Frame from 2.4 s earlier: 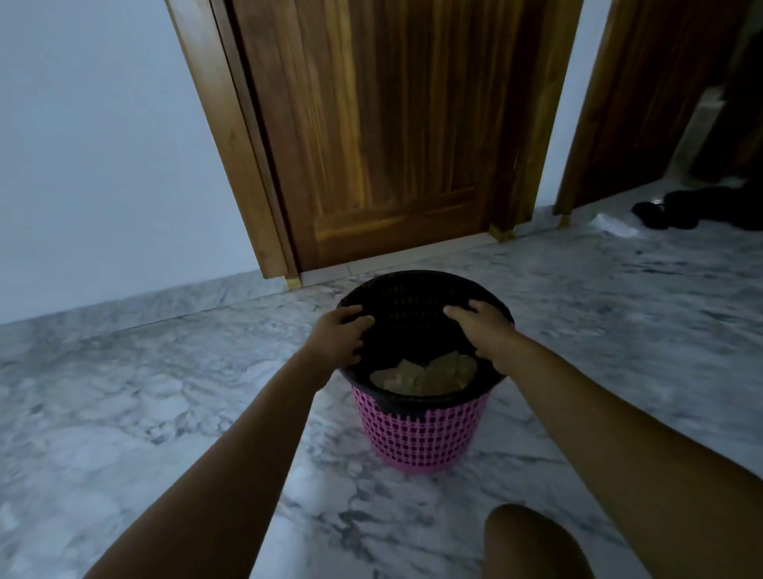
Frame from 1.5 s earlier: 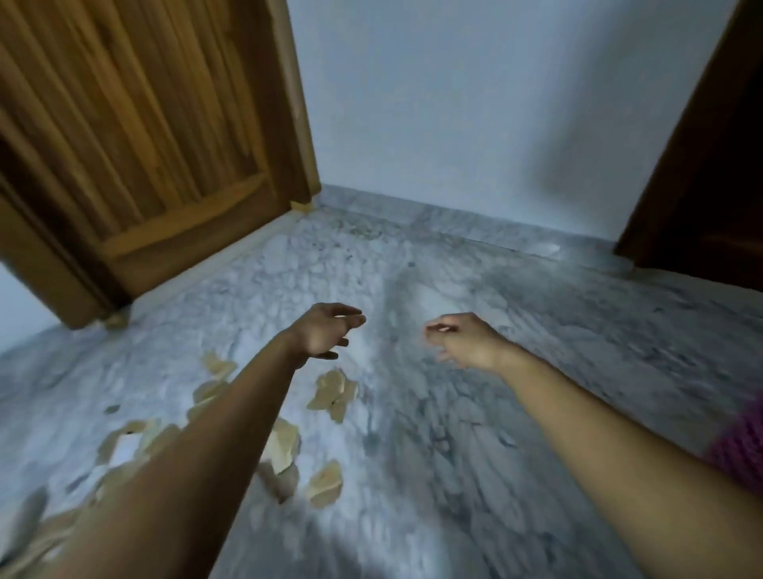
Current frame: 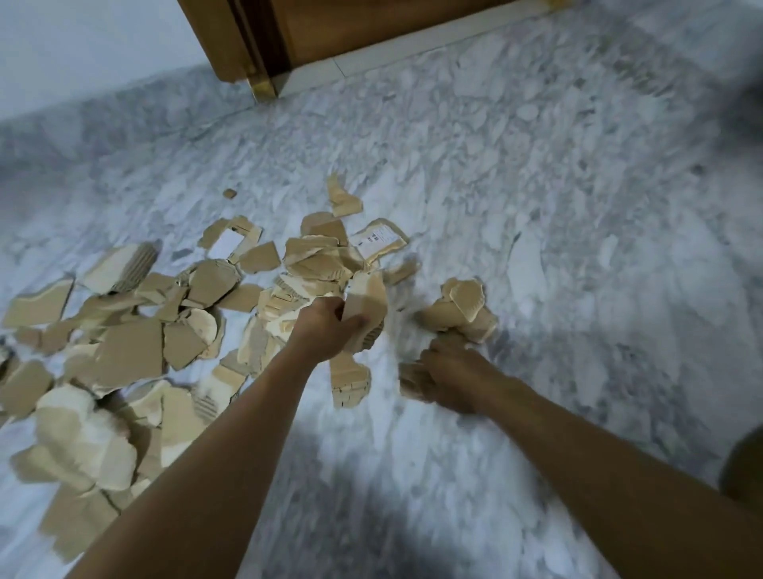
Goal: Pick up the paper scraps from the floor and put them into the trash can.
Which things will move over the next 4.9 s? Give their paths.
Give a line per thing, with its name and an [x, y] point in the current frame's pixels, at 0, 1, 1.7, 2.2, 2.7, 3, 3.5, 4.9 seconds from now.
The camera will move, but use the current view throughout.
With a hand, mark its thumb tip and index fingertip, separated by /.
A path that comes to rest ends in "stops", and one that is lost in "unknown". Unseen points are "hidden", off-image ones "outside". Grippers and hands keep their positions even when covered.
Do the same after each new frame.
bunch of brown cardboard scraps: [420, 380] [446, 306] [508, 320] [444, 304] [501, 289] [529, 307] [505, 292] [388, 277]
small bunch of cardboard scraps: [365, 308] [386, 321] [412, 315] [390, 337] [428, 330] [448, 336] [433, 343] [389, 240]
left hand: [361, 317]/[350, 320] [376, 330]/[378, 318] [404, 330]/[397, 297] [385, 362]/[381, 334] [427, 337]/[414, 313] [435, 343]/[436, 318] [424, 360]/[421, 334] [377, 253]/[384, 226]
right hand: [417, 382]/[426, 367] [450, 322]/[465, 299] [489, 329]/[502, 311] [445, 312]/[468, 288] [481, 309]/[500, 289] [511, 317]/[523, 315] [492, 315]/[510, 287] [399, 292]/[387, 264]

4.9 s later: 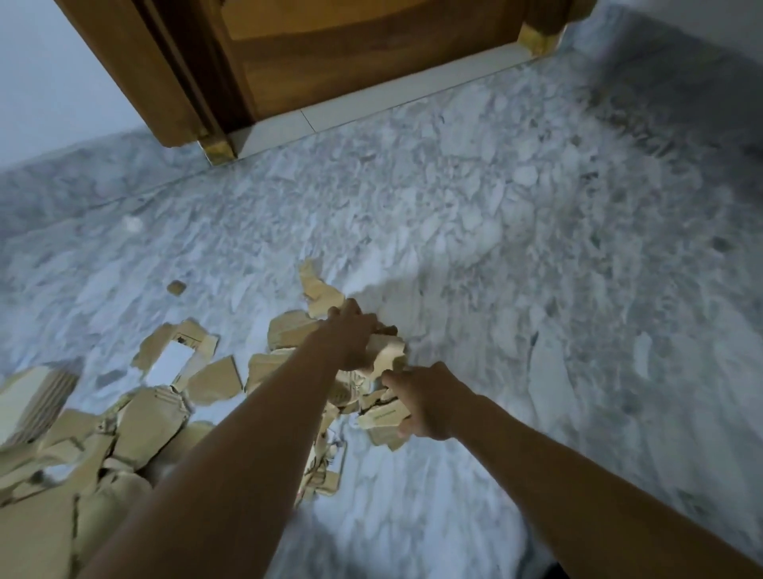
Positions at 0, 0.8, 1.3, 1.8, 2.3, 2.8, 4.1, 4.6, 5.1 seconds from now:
bunch of brown cardboard scraps: [386, 418] [390, 360] [371, 356] [351, 352] [303, 273] [307, 291] [336, 302] [331, 359] [316, 311]
small bunch of cardboard scraps: [381, 350] [238, 299] [203, 301] [204, 311] [193, 296] [202, 301] [192, 332] [155, 357] [157, 340]
left hand: [368, 368]/[374, 327] [239, 297]/[213, 307] [217, 287]/[181, 287] [219, 304]/[202, 305] [199, 294]/[176, 298] [204, 294]/[185, 291] [217, 319]/[202, 326] [181, 339]/[173, 337] [173, 327]/[158, 332]
right hand: [399, 427]/[381, 384] [396, 375]/[407, 363] unknown

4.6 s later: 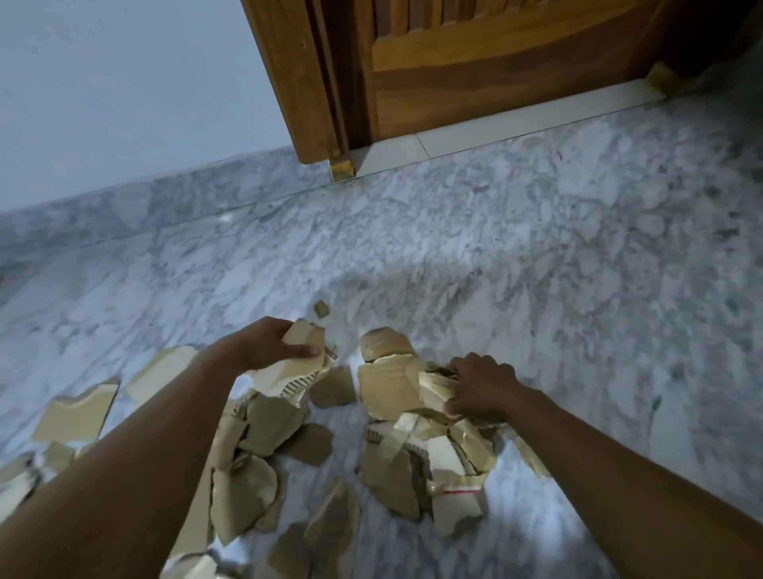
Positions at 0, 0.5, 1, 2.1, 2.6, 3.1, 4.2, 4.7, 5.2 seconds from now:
bunch of brown cardboard scraps: [444, 389] [452, 347] [390, 388] [472, 344] [454, 387] [457, 387] [633, 354] hidden hidden
small bunch of cardboard scraps: [294, 361] [298, 345] [321, 323] [344, 340] [390, 359] [388, 357] [586, 338] outside hidden
left hand: [319, 349]/[307, 344] [313, 337]/[295, 338] [330, 324]/[322, 302] [366, 338]/[347, 335] [399, 355]/[394, 346] [398, 355]/[389, 339] [624, 279]/[634, 315] unknown
right hand: [445, 409]/[450, 373] [444, 365]/[447, 347] [398, 405]/[384, 367] [462, 359]/[470, 345] [459, 403]/[464, 373] [461, 403]/[467, 375] [661, 328]/[658, 323] unknown

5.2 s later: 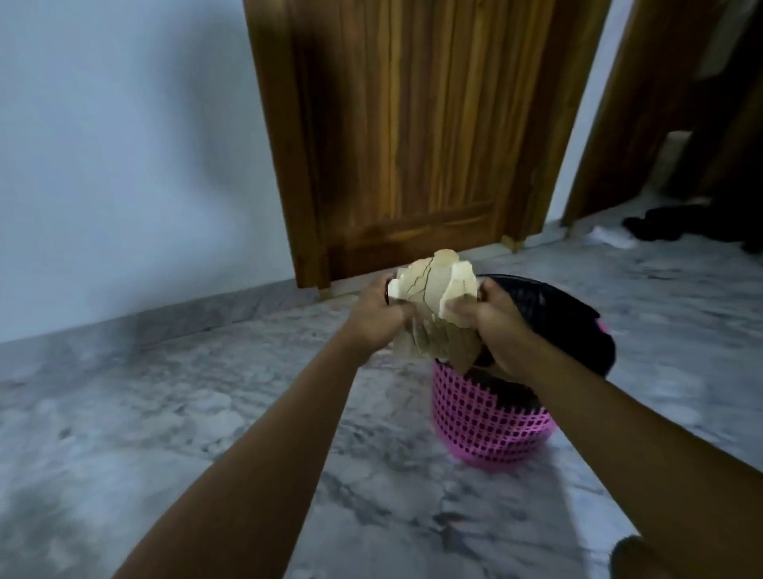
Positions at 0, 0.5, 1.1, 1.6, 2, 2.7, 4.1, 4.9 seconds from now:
bunch of brown cardboard scraps: [436, 304] [528, 358] hidden hidden hidden hidden hidden hidden
small bunch of cardboard scraps: [411, 308] [514, 360] hidden hidden hidden hidden hidden hidden
left hand: [420, 311]/[420, 287] [480, 317]/[470, 292] outside unknown
right hand: [444, 306]/[450, 286] [536, 321]/[529, 291] outside unknown

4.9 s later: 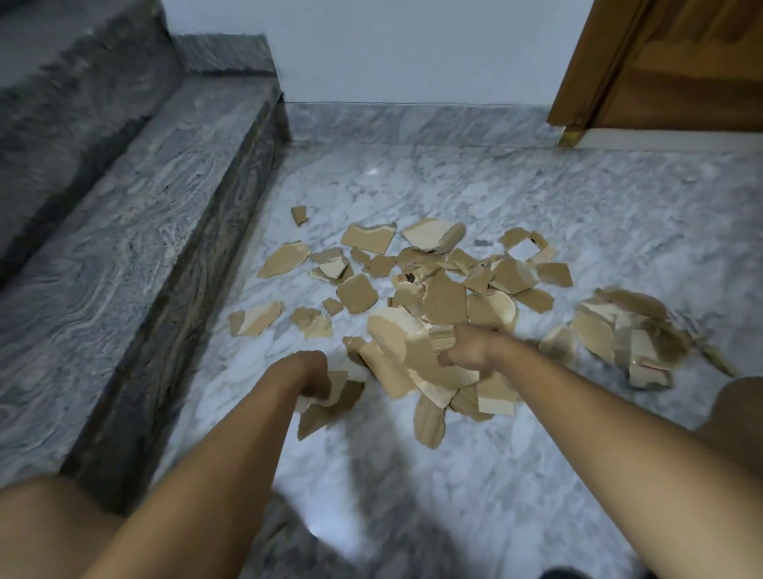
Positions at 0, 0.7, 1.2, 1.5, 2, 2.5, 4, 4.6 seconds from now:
stack of tan and white cardboard scraps: [330, 400] [341, 366] [391, 389] [392, 375] [350, 354] [339, 353] [326, 354] [347, 387]
bunch of cardboard scraps with printed piece: [432, 352] [419, 313] [474, 364] [476, 365] [463, 337] [422, 365] [436, 411] [415, 435]
left hand: [327, 394]/[318, 381] [336, 361]/[334, 358] [392, 390]/[395, 362] [392, 377]/[390, 352] [358, 348]/[350, 326] [344, 350]/[336, 354] [329, 353]/[319, 348] [342, 389]/[339, 373]
right hand: [435, 357]/[454, 338] [421, 326]/[431, 289] [477, 378]/[489, 364] [482, 371]/[486, 352] [462, 342]/[465, 320] [437, 359]/[421, 357] [436, 411]/[442, 379] [416, 441]/[414, 410]

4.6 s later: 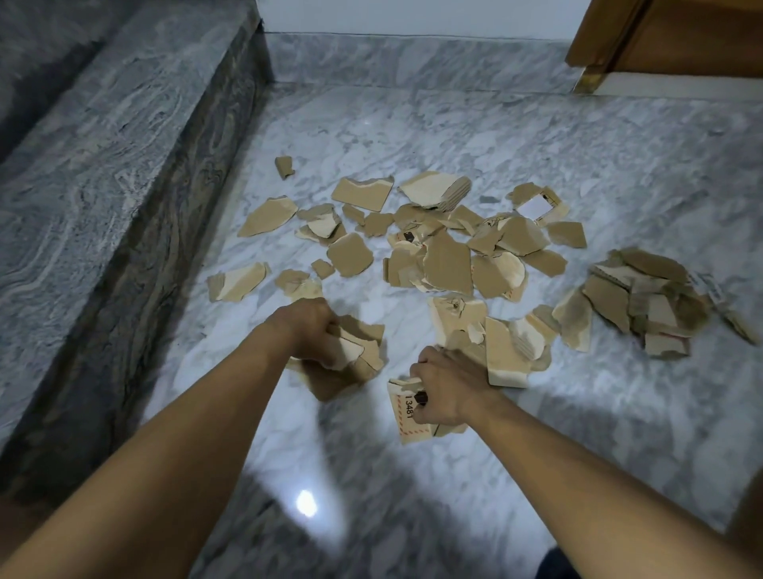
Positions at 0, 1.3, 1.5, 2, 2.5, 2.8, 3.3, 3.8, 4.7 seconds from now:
stack of tan and white cardboard scraps: [341, 357] [354, 380] [355, 380] [332, 369] [298, 363] [302, 364] [304, 367] [288, 396] [324, 377]
bunch of cardboard scraps with printed piece: [415, 407] [426, 365] [436, 311] [443, 312] [399, 311] [397, 338] [384, 349] [407, 347] [459, 312]
left hand: [335, 359]/[332, 342] [352, 384]/[361, 352] [350, 382]/[357, 354] [329, 365]/[322, 351] [297, 357]/[288, 346] [302, 361]/[295, 345] [304, 363]/[295, 349] [292, 386]/[303, 351] [332, 369]/[326, 348]
right hand: [417, 415]/[413, 381] [426, 386]/[431, 357] [442, 327]/[443, 308] [448, 325]/[448, 303] [401, 321]/[401, 300] [400, 348]/[405, 340] [391, 357]/[399, 345] [409, 357]/[417, 344] [463, 326]/[465, 295]

